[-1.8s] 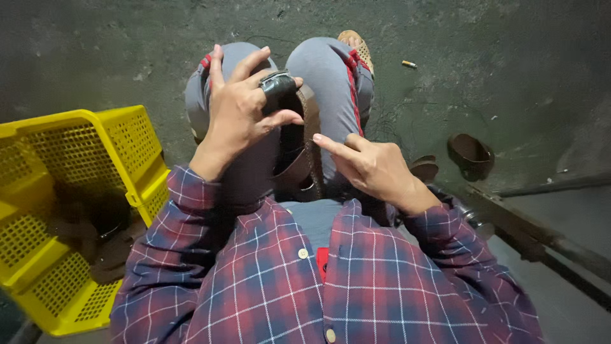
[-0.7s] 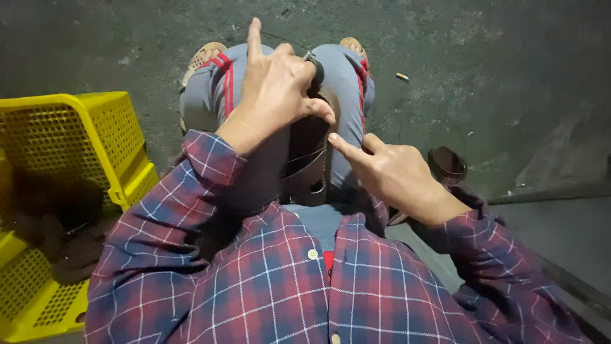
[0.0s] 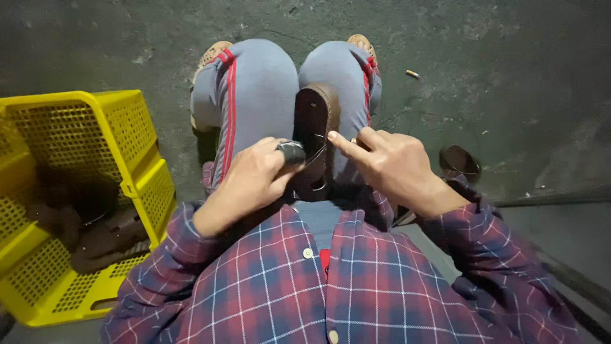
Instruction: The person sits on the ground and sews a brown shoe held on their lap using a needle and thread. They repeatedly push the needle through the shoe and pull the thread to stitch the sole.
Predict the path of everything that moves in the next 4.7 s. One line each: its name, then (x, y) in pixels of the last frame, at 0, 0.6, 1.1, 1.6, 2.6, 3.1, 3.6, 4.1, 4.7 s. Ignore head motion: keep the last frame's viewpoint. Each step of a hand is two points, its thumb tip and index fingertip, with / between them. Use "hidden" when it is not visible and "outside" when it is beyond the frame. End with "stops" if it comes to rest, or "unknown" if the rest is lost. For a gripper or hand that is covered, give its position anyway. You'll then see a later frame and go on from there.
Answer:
stitching awl with wooden handle: (355, 142) (357, 143) (401, 164) (362, 171) (375, 179) (345, 167) (344, 165) outside (358, 141)
thin dark sewing thread: (313, 155) (316, 141) (341, 147) (321, 152) (345, 164) (317, 150) (318, 150) (336, 144) (312, 142)
left hand: (302, 169)/(296, 165) (311, 150)/(309, 145) (307, 134)/(299, 114) (311, 148)/(314, 144) (327, 158)/(316, 160) (315, 155)/(317, 160) (311, 156)/(315, 160) (307, 149)/(306, 132) (262, 150)/(262, 151)
right hand: (350, 150)/(334, 140) (360, 150)/(335, 140) (398, 180)/(373, 149) (341, 175)/(337, 157) (354, 182)/(352, 170) (341, 173)/(335, 161) (342, 174)/(334, 163) outside (338, 145)/(340, 141)

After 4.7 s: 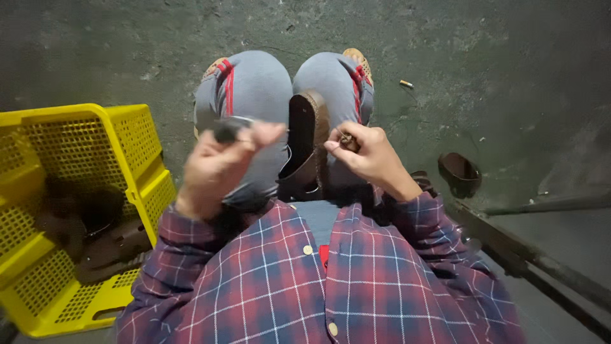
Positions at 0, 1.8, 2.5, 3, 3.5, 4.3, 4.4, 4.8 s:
stitching awl with wooden handle: (347, 141) (362, 155) (355, 146) (351, 143) (350, 139) (357, 142) (372, 141) (382, 161)
thin dark sewing thread: (304, 142) (264, 99) (303, 137) (303, 137) (307, 138) (311, 138) (318, 135) (331, 139)
left hand: (253, 146)/(253, 147) (61, 75)/(98, 93) (308, 113)/(302, 88) (319, 108)/(293, 97) (297, 145)/(286, 140) (307, 146)/(305, 134) (314, 140)/(315, 125) (300, 152)/(296, 152)
right hand: (329, 146)/(330, 142) (348, 157)/(339, 133) (352, 147)/(322, 137) (354, 153)/(324, 133) (340, 149)/(323, 135) (356, 153)/(327, 137) (375, 155)/(340, 134) (365, 168)/(353, 140)

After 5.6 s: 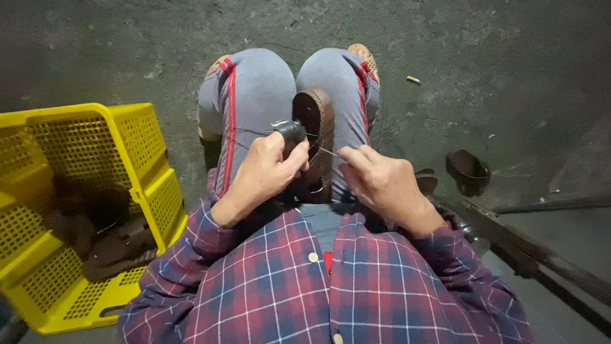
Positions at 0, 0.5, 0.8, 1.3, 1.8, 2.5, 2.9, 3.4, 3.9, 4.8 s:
stitching awl with wooden handle: (347, 161) (586, 111) (476, 102) (350, 133) (371, 138) (369, 151) (358, 143) (362, 141) (351, 134) (354, 135)
thin dark sewing thread: (314, 148) (306, 133) (333, 137) (315, 129) (327, 132) (265, 134) (306, 135) (306, 135) (309, 138) (314, 139)
left hand: (309, 145)/(305, 161) (290, 138)/(294, 145) (297, 143)/(302, 132) (276, 65)/(285, 90) (310, 107)/(322, 111) (94, 122)/(82, 127) (306, 116)/(304, 82) (329, 110)/(295, 96) (322, 120)/(300, 95) (308, 150)/(308, 135)
right hand: (345, 167)/(338, 154) (547, 115)/(538, 94) (476, 106)/(479, 69) (329, 142)/(332, 148) (342, 151)/(345, 150) (357, 156)/(344, 133) (353, 150)/(330, 130) (366, 153)/(329, 126) (350, 144)/(326, 130) (347, 145)/(324, 130)

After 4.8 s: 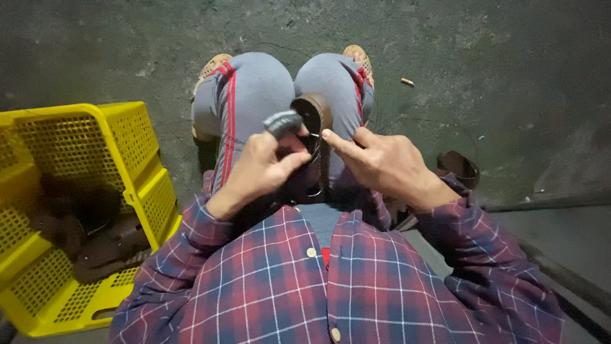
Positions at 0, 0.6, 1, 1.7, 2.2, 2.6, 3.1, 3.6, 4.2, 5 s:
stitching awl with wooden handle: (355, 141) (347, 145) (386, 150) (351, 177) (344, 159) (599, 125) (355, 141) (356, 139) (373, 149) (367, 142)
thin dark sewing thread: (314, 143) (309, 137) (328, 142) (325, 156) (312, 150) (310, 134) (321, 138) hidden hidden hidden
left hand: (309, 155)/(309, 140) (309, 146)/(310, 134) (312, 145)/(308, 126) (321, 156)/(317, 162) (310, 152)/(307, 163) (295, 143)/(299, 136) (302, 148)/(305, 148) (289, 30)/(295, 42) (78, 105)/(98, 120) (319, 114)/(316, 94)
right hand: (347, 150)/(325, 136) (344, 155)/(321, 138) (382, 165)/(349, 139) (334, 174)/(327, 173) (341, 167)/(335, 156) outside (337, 142)/(343, 139) (330, 144)/(332, 152) (358, 153)/(339, 130) (354, 155)/(335, 128)

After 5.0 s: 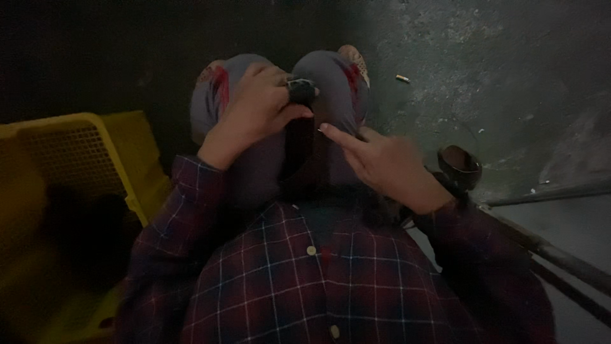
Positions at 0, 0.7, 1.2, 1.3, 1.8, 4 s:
stitching awl with wooden handle: (358, 140) (348, 138) (349, 135) (350, 137) (352, 144) (468, 97)
thin dark sewing thread: hidden hidden hidden hidden (309, 142) (323, 134)
left hand: (309, 114)/(305, 94) (315, 110)/(294, 104) (301, 159)/(300, 153) (308, 161)/(312, 154) (304, 150)/(301, 134) (295, 142)/(304, 125)
right hand: (345, 153)/(325, 127) (346, 143)/(321, 130) (350, 144)/(321, 128) (349, 144)/(321, 127) (352, 153)/(323, 137) (482, 79)/(465, 60)

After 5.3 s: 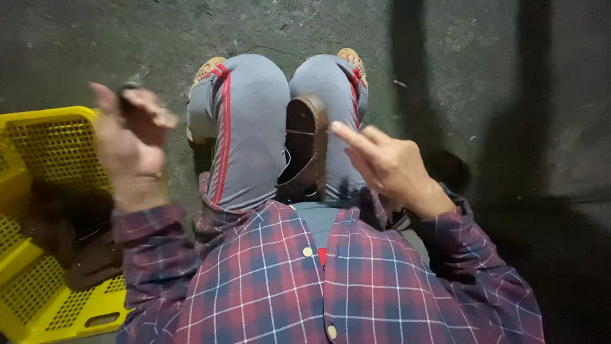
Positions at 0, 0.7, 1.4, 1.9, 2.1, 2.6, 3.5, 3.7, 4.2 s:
stitching awl with wooden handle: (364, 143) (358, 140) (350, 134) (353, 134) (351, 135) (368, 140) (344, 165) (343, 151) (513, 95)
thin dark sewing thread: (272, 130) (305, 135) (305, 135) (313, 143) (313, 135) (320, 139) (323, 153) (311, 139) (306, 130)
left hand: (109, 89)/(142, 103) (313, 117)/(296, 97) (320, 110)/(297, 100) (304, 161)/(298, 157) (311, 149)/(314, 142) (312, 141)/(311, 120) (316, 146)/(311, 154) (307, 140)/(307, 152) (295, 134)/(297, 138)
right hand: (350, 150)/(335, 125) (349, 149)/(330, 130) (349, 143)/(322, 127) (343, 140)/(329, 132) (341, 140)/(329, 132) (366, 151)/(336, 134) (326, 163)/(327, 159) (340, 158)/(335, 146) (514, 68)/(495, 62)

